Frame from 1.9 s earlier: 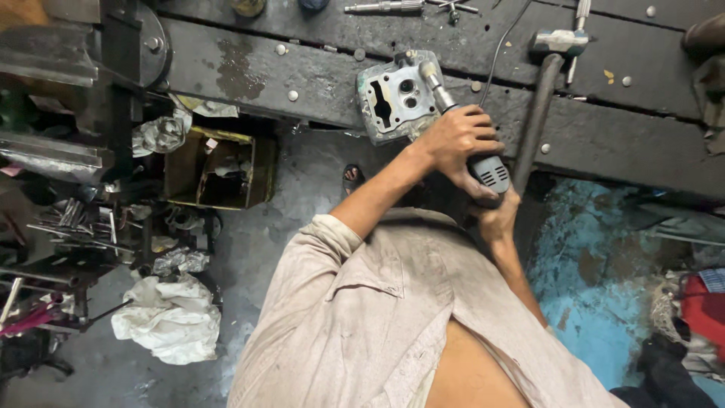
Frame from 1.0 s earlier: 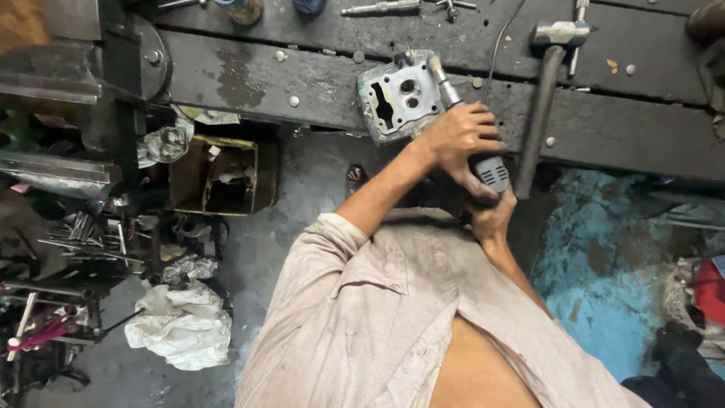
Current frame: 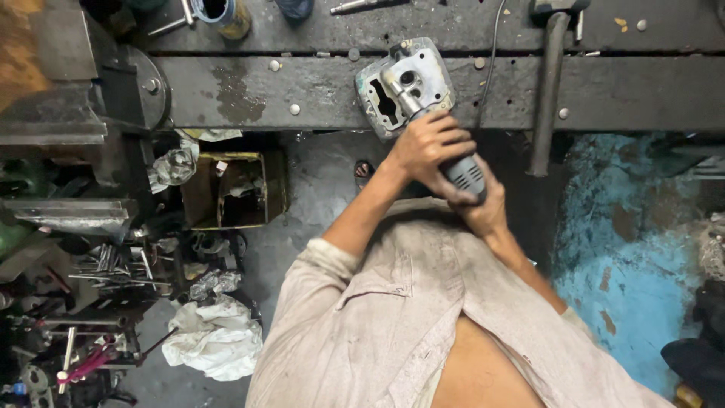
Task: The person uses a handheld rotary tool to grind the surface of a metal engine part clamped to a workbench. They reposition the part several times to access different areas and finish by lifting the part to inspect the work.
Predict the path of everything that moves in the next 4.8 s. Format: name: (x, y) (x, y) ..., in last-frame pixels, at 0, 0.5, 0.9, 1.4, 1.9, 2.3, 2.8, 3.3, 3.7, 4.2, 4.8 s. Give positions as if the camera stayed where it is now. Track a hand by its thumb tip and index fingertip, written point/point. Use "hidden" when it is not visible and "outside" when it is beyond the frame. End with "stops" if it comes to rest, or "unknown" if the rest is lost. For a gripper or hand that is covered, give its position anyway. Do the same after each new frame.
gray electric drill with grinding bit: (446, 151) (448, 150) (452, 151) (476, 147) (475, 155) (474, 171) (481, 156) (489, 143) stops
left hand: (474, 192)/(474, 142) (472, 193)/(473, 144) (471, 195)/(477, 146) (481, 197)/(499, 150) (481, 206)/(499, 160) (484, 220)/(500, 172) (503, 201)/(508, 154) (521, 183)/(515, 139) (525, 189)/(517, 144) stops
right hand: (451, 194)/(471, 154) (450, 193)/(472, 154) (452, 193)/(473, 156) (462, 190)/(484, 166) (461, 205)/(486, 177) (463, 222)/(495, 182) (479, 206)/(500, 163) (494, 194)/(507, 145) (505, 191)/(511, 148) (505, 195)/(508, 153) (500, 191)/(511, 146)

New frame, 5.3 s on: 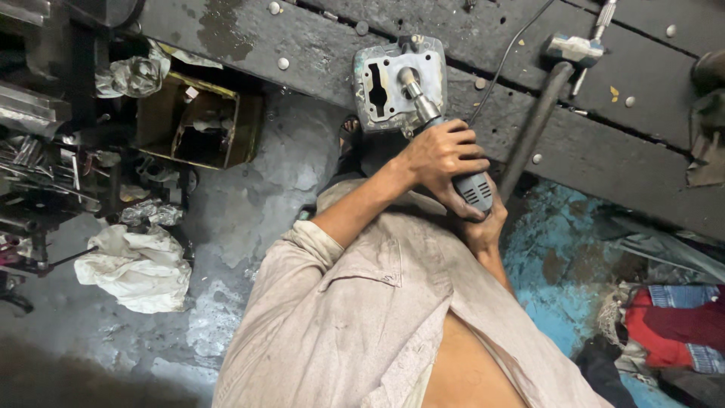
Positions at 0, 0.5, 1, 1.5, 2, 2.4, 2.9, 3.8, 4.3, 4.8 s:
gray electric drill with grinding bit: (457, 162) (457, 160) (459, 143) (501, 69) (473, 99) (448, 124) (508, 150) (526, 27) (494, 153) (495, 134)
silver metal engine cylinder head: (399, 84) (399, 84) (407, 74) (411, 73) (418, 90) (402, 75) (384, 51) (430, 75) (427, 73) (416, 56)
left hand: (474, 213)/(481, 166) (474, 207)/(484, 157) (363, 28)/(392, 30) (364, 61)/(385, 59) (351, 64)/(376, 55) (383, 108)/(381, 40) (399, 114)/(366, 75) (397, 118)/(390, 60) (389, 113)/(381, 63) (394, 117)/(385, 98)
right hand: (457, 204)/(477, 171) (468, 214)/(490, 166) (475, 203)/(493, 138) (556, 108)/(538, 51) unknown

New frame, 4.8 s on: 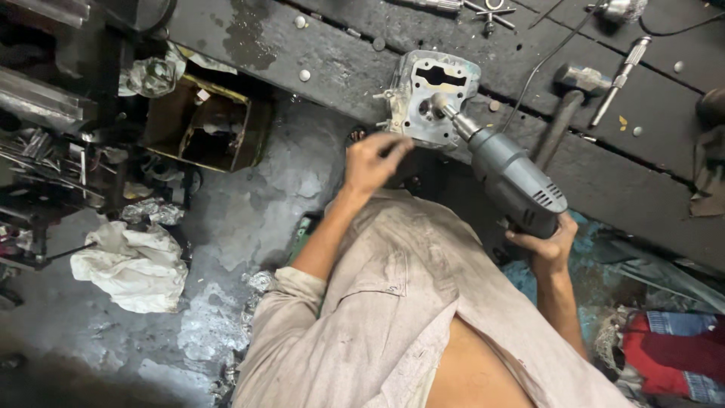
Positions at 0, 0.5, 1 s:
gray electric drill with grinding bit: (512, 176) (537, 112) (457, 105)
left hand: (411, 151)/(402, 132) (411, 145)/(402, 79) (411, 141)/(402, 80)
right hand: (516, 238)/(526, 201) (597, 152)/(581, 117) (520, 130)/(512, 97)

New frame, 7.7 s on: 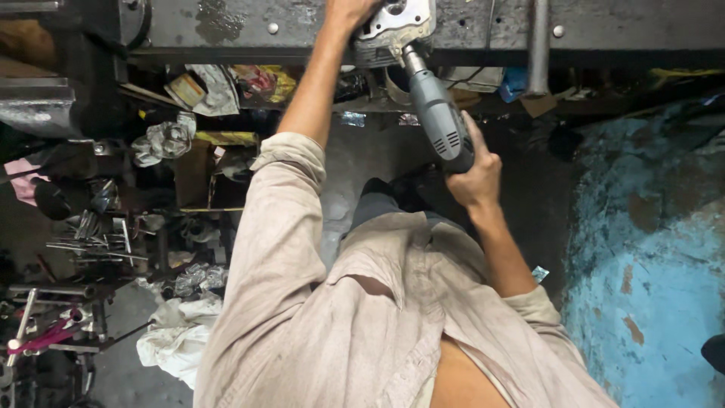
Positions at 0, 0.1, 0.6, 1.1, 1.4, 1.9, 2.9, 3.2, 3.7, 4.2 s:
gray electric drill with grinding bit: (438, 117) (437, 111) (438, 95) (467, 139) (453, 148) (453, 127) (467, 152) (467, 130) (476, 153) (473, 119)
silver metal engine cylinder head: hidden (393, 20) (395, 17) (397, 14) (401, 15) (403, 16) stops
right hand: (451, 160)/(465, 108) (462, 161)/(467, 99) (476, 149)/(474, 73) (468, 199)/(484, 163) (450, 205)/(474, 166) (447, 182)/(468, 148) (476, 207)/(490, 169) (462, 177)/(481, 159) (467, 204)/(484, 184) (470, 173)/(468, 157)

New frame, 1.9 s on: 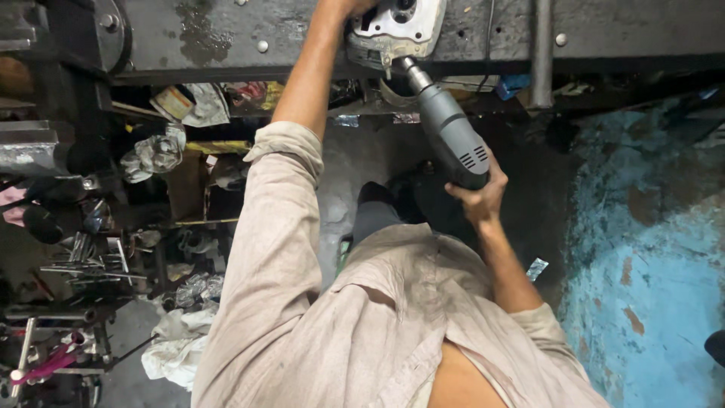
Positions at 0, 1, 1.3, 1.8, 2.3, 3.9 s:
gray electric drill with grinding bit: (451, 131) (467, 155) (464, 133) (475, 156) (470, 123) (470, 110)
right hand: (448, 186)/(467, 151) (478, 209)/(490, 172) (462, 180)/(480, 162) (468, 207)/(485, 187) (470, 176)/(468, 161) (482, 157)/(499, 105)

